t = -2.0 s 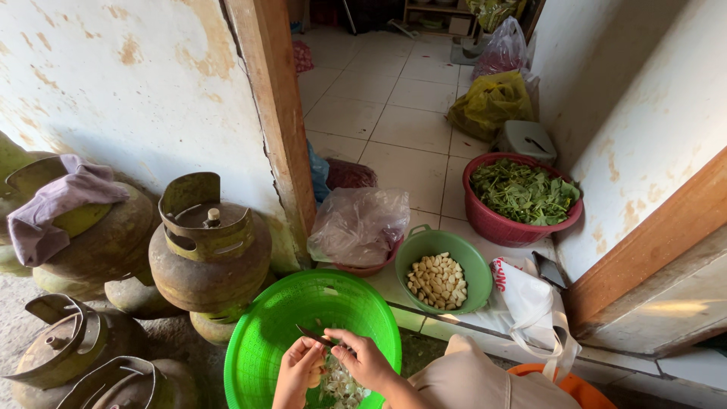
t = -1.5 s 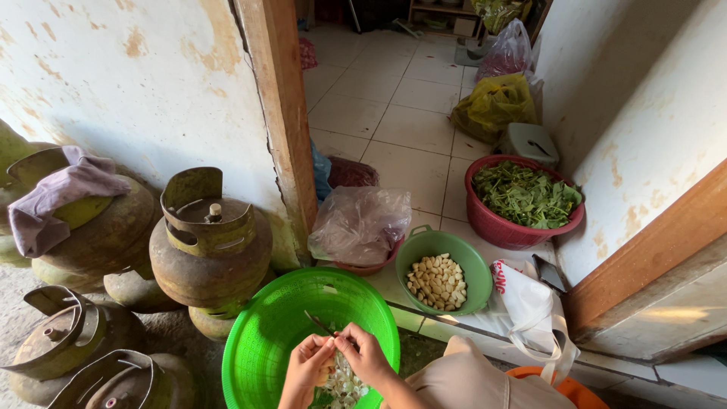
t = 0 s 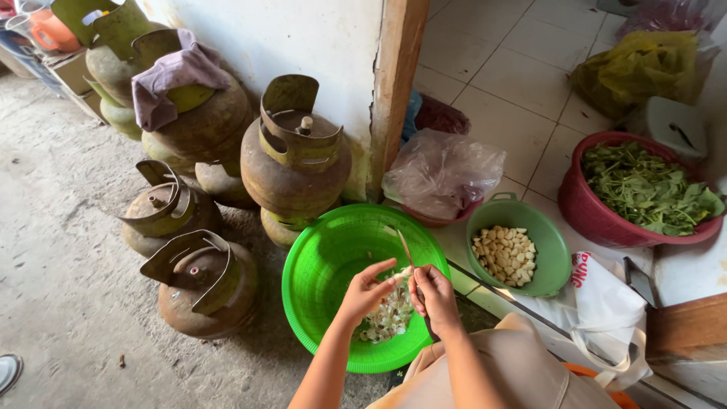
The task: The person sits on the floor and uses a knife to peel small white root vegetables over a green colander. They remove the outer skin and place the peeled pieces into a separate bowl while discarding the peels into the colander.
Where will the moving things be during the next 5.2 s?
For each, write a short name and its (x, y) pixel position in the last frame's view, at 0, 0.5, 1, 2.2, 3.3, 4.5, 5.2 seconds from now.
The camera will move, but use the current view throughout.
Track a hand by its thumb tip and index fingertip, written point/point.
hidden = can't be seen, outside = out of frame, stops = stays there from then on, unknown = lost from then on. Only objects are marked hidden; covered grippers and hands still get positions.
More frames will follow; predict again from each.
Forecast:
small knife with dark handle: (416, 284) (437, 276) (396, 284) (412, 286) (417, 290) (425, 284) (400, 278)
white garlic clove: (407, 272) (398, 279) (386, 272) (393, 269) hidden hidden hidden
white garlic clove: hidden hidden hidden hidden hidden (403, 270) (387, 273)
handful of unpeeled garlic cloves: hidden hidden hidden (382, 296) (377, 277) hidden hidden
left hand: (395, 285)/(394, 262) (395, 283)/(401, 279) (390, 277)/(386, 273) (385, 268)/(392, 274) (360, 252)/(382, 252) (393, 275)/(401, 267) (389, 274)/(387, 273)
right hand: (419, 271)/(415, 281) (442, 261)/(433, 269) (400, 284)/(390, 269) (411, 273)/(401, 265) (404, 292)/(407, 288) (412, 273)/(410, 267) (399, 283)/(394, 262)

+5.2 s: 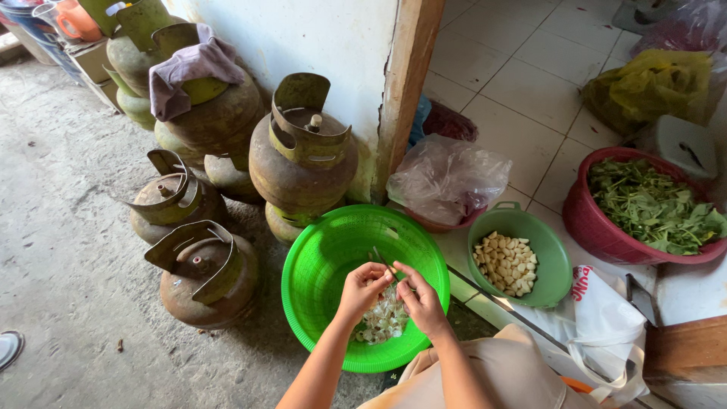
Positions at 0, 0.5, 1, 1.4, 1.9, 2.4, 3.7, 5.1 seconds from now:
small knife with dark handle: (401, 278) (399, 279) (406, 279) (407, 288) (432, 278) (406, 288) (424, 285) (416, 291)
left hand: (390, 274)/(389, 274) (388, 275)/(391, 279) (397, 280)/(402, 280) (390, 270)/(396, 274) (397, 284)/(399, 275) (394, 274)/(395, 267) (386, 265)/(391, 259) (394, 267)/(393, 266)
right hand: (399, 284)/(395, 263) (400, 286)/(394, 276) (408, 280)/(409, 288) (411, 280)/(410, 289) (434, 267)/(426, 268) (403, 283)/(397, 267) (426, 274)/(416, 271) (399, 288)/(401, 289)

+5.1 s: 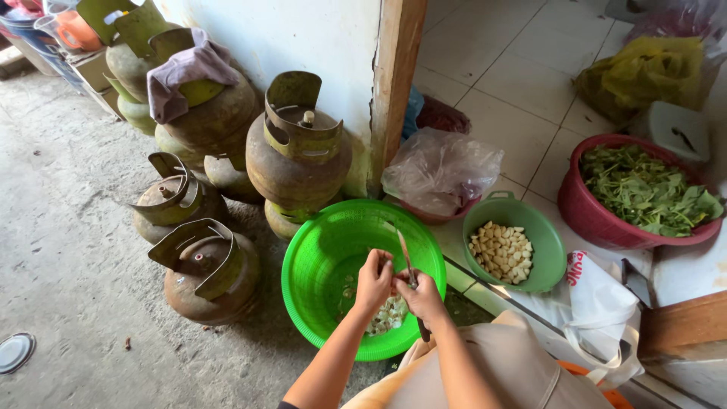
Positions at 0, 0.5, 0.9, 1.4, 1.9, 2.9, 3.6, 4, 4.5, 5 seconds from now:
small knife with dark handle: (412, 282) (420, 276) (422, 275) (402, 278) (391, 274) (401, 286) (412, 271) (394, 274) (396, 274) (401, 283)
white garlic clove: hidden (402, 272) (399, 264) (384, 265) (384, 271) (389, 275) (383, 269) stops
handful of unpeeled garlic cloves: hidden (375, 288) (387, 297) hidden hidden (378, 297) hidden hidden hidden (374, 292)
left hand: (389, 259)/(389, 258) (379, 260)/(385, 258) (394, 268)/(403, 260) (382, 265)/(382, 265) (380, 269)/(381, 272) (384, 268)/(391, 270) (382, 273)/(386, 264) (381, 272)/(382, 262) (388, 269)/(387, 264) (378, 265)/(384, 255)
right hand: (395, 279)/(397, 280) (407, 272)/(402, 268) (407, 266)/(409, 257) (400, 274)/(391, 259) (393, 279)/(390, 264) (402, 278)/(399, 283) (410, 266)/(403, 266) (394, 278)/(390, 271) (395, 280)/(387, 269) (403, 273)/(389, 266)

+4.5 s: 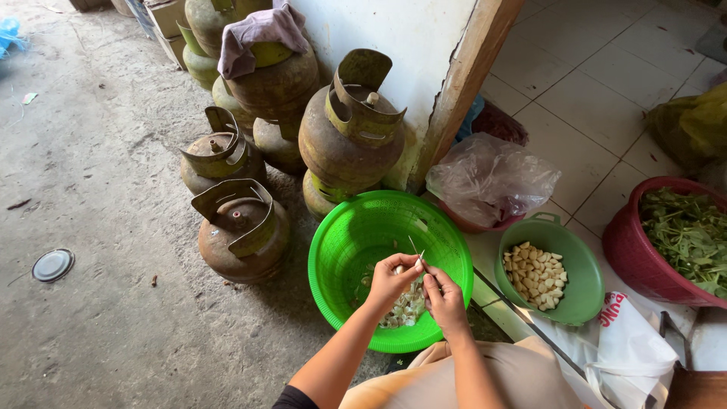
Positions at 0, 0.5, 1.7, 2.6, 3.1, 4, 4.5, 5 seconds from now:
small knife with dark handle: (428, 273) (434, 282) (444, 284) (531, 294) (449, 279) (457, 286) (431, 276) (429, 274)
white garlic clove: (419, 264) (419, 263) (409, 259) (530, 256) hidden hidden hidden hidden
white garlic clove: hidden hidden hidden hidden hidden (440, 274) (419, 262) (420, 270)
handful of unpeeled garlic cloves: hidden (403, 285) (396, 281) (429, 288) (426, 291) hidden hidden hidden
left hand: (421, 265)/(420, 261) (412, 260)/(419, 251) (403, 256)/(411, 249) (427, 257)/(443, 266) (421, 258)/(433, 258) (437, 282)/(442, 269) (418, 262)/(419, 263) (417, 266)/(417, 271)
right hand: (426, 278)/(420, 265) (437, 273)/(425, 263) (442, 274)/(431, 270) (522, 270)/(530, 281) (432, 278)/(430, 278) (449, 274)/(445, 270) (431, 277)/(429, 257) (428, 278)/(427, 265)

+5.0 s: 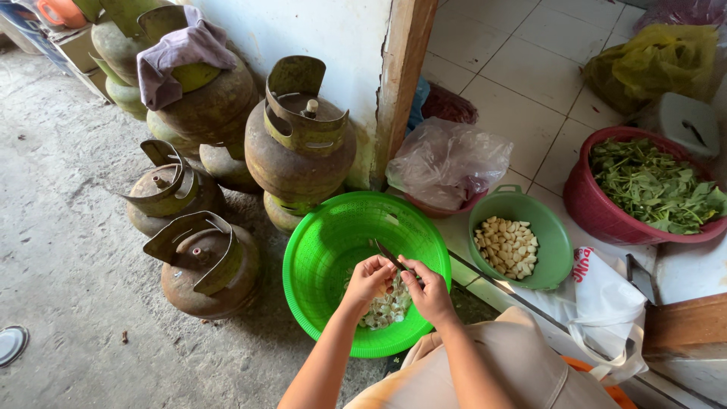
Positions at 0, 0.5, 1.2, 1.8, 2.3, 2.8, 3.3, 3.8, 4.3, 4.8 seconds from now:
small knife with dark handle: (404, 269) (409, 271) (417, 277) (410, 271) (413, 273) (414, 273) (419, 272) (427, 268) (489, 278) (415, 273)
white garlic clove: (395, 266) (399, 266) (395, 265) (397, 260) (398, 257) (395, 253) (382, 251) (404, 264) (500, 232) hidden
handful of unpeeled garlic cloves: hidden hidden hidden hidden (386, 280) hidden hidden hidden (401, 290) (398, 285)
left hand: (391, 264)/(392, 268) (393, 263)/(402, 263) (396, 267)/(398, 259) (399, 261)/(398, 254) (392, 256)/(397, 252) (388, 255)/(396, 249) (380, 253)/(387, 246) (399, 265)/(398, 269) (394, 262)/(408, 266) (378, 252)/(399, 247)
right hand: (404, 274)/(401, 260) (413, 269)/(407, 272) (415, 265)/(407, 259) (407, 269)/(399, 259) (415, 266)/(403, 256) (416, 265)/(405, 254) (418, 262)/(408, 259) (408, 269)/(409, 270) (482, 253)/(500, 246) (400, 280)/(400, 276)

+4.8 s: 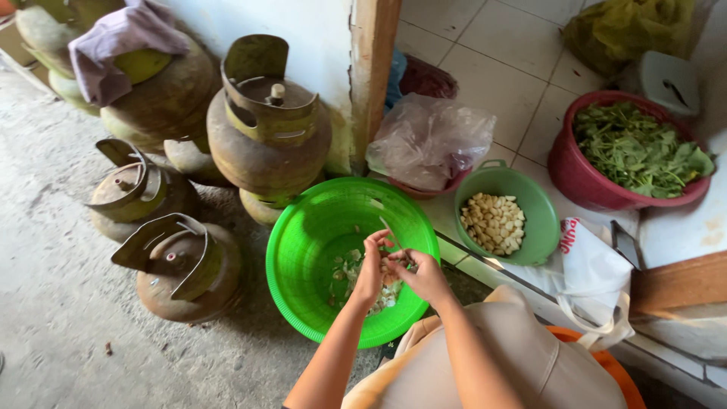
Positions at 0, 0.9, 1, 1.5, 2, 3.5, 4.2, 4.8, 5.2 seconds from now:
handful of unpeeled garlic cloves: (390, 270) (383, 259) (381, 257) (380, 249) (381, 260) (364, 262) (371, 263) (371, 260) (365, 262)
left hand: (367, 238)/(389, 231) (374, 238)/(387, 235) (370, 237)/(384, 233) (380, 246)/(382, 233) (376, 243)/(389, 234) (378, 250)/(378, 250) (388, 253)/(389, 255) (389, 253)/(387, 254) (385, 258)/(386, 248)
right hand: (391, 265)/(390, 260) (394, 257)/(394, 251) (390, 260)/(394, 251) (394, 256)/(398, 246) (392, 254)/(395, 252) (395, 262)/(386, 243) (399, 257)/(394, 257) (403, 257)/(400, 262) (410, 249)/(401, 239)

